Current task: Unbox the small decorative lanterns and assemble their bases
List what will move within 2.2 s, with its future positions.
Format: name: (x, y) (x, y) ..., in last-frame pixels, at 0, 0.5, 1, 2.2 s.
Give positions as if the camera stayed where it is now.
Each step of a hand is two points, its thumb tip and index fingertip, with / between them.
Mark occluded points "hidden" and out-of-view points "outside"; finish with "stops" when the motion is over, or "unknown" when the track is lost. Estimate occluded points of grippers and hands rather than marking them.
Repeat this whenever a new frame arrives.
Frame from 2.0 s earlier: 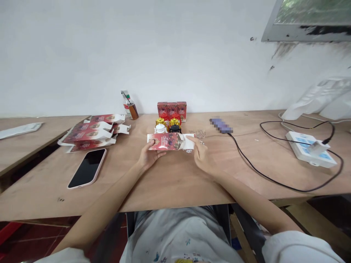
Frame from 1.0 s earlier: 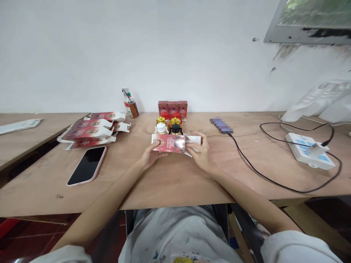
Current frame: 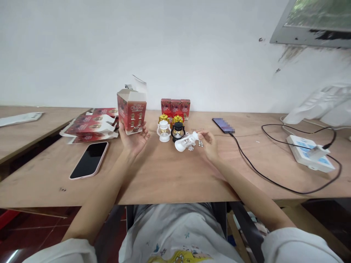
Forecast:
red lantern carton: (132, 111) (141, 111) (140, 112) (137, 128)
small white lantern: (186, 142) (177, 144) (179, 139) (179, 139)
left hand: (120, 121)/(142, 123) (135, 121)/(149, 121) (134, 123)/(148, 127) (133, 124)/(140, 122)
right hand: (199, 134)/(199, 135) (180, 133)/(179, 133) (159, 145)/(152, 139) (142, 142)/(152, 134)

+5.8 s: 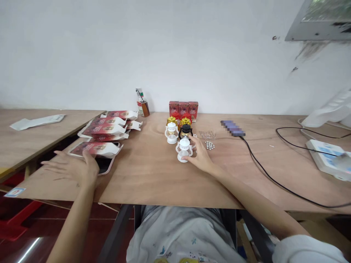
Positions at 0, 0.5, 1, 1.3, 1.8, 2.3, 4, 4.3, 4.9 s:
small white lantern: (184, 149) (185, 154) (187, 152) (196, 150) (183, 143) (176, 146) (170, 139) (170, 142) (179, 149)
right hand: (182, 157)/(188, 136) (185, 157)/(186, 147) (185, 158)/(189, 151) (199, 148)/(202, 144) (192, 147)/(194, 149) (195, 142)/(194, 147) (212, 137)/(212, 138) (210, 138)/(212, 137) (194, 147)/(191, 145)

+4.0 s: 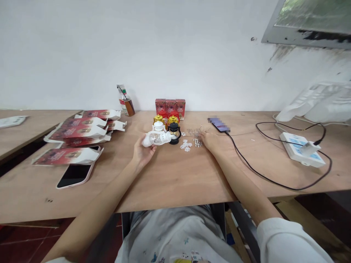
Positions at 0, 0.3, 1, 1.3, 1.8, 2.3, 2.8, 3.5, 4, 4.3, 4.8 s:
small white lantern: (157, 139) (157, 142) (167, 149) (169, 151) (168, 152) (169, 152) (170, 155) (169, 152) stops
left hand: (146, 134)/(150, 134) (148, 134)/(152, 133) (171, 153)/(169, 141) (173, 155)/(173, 144) (172, 155)/(173, 145) (172, 154)/(173, 145) (173, 156)/(175, 147) (171, 154)/(174, 144) (168, 153)/(171, 142) stops
right hand: (200, 135)/(200, 135) (198, 136)/(199, 135) (182, 145)/(179, 144) (174, 154)/(173, 152) (173, 153)/(173, 153) (174, 153)/(174, 152) (174, 154)/(175, 154) (177, 152)/(178, 153) (191, 136)/(191, 135) (185, 133)/(185, 134) (175, 148)/(173, 149)

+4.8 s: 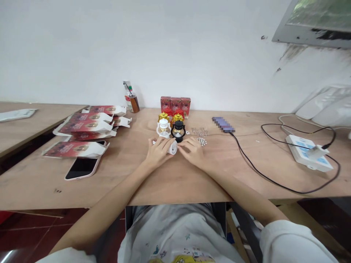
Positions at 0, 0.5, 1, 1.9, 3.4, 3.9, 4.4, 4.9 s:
right hand: (179, 146)/(177, 147) (177, 148)/(175, 150) (175, 148)/(175, 151) (176, 149)/(178, 152) (180, 143)/(181, 147) (193, 141)/(192, 142) (183, 143)/(182, 145) (170, 157)/(173, 151)

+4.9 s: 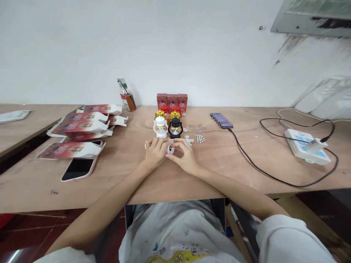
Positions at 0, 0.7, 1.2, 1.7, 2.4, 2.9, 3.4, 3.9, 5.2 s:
small white lantern: (170, 148) (170, 148) (170, 150) (170, 151) (170, 150) (170, 149) (166, 143) (166, 145) (158, 132)
left hand: (169, 146)/(170, 142) (170, 148)/(171, 141) (173, 150)/(172, 144) (174, 150)/(173, 145) (174, 150)/(173, 145) (174, 149)/(172, 144) (165, 142)/(166, 137) (169, 144)/(176, 143) (169, 146)/(178, 138)
right hand: (167, 155)/(170, 149) (172, 156)/(171, 150) (173, 152)/(172, 153) (172, 152)/(173, 153) (173, 152)/(173, 153) (175, 150)/(173, 151) (175, 152)/(174, 149) (171, 157)/(172, 159) (201, 131)/(199, 136)

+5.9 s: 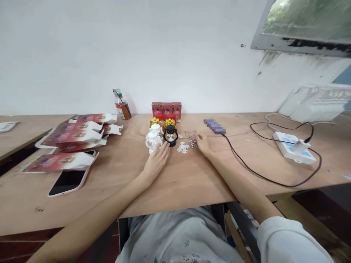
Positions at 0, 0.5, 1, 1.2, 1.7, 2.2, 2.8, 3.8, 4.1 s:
red lantern carton: (177, 111) (177, 111) (177, 111) (177, 110) (200, 112) (167, 148) (169, 147) (152, 143) (106, 119)
small bronze lantern: hidden hidden hidden hidden hidden hidden hidden (186, 134) (179, 131)
right hand: (196, 136)/(193, 137) (199, 135)/(196, 133) (179, 114)/(178, 102) (179, 115)/(182, 106) (211, 114)/(209, 113) (193, 141)/(188, 132) (189, 150)/(186, 152) (213, 127)/(208, 127) (190, 116)/(192, 119)

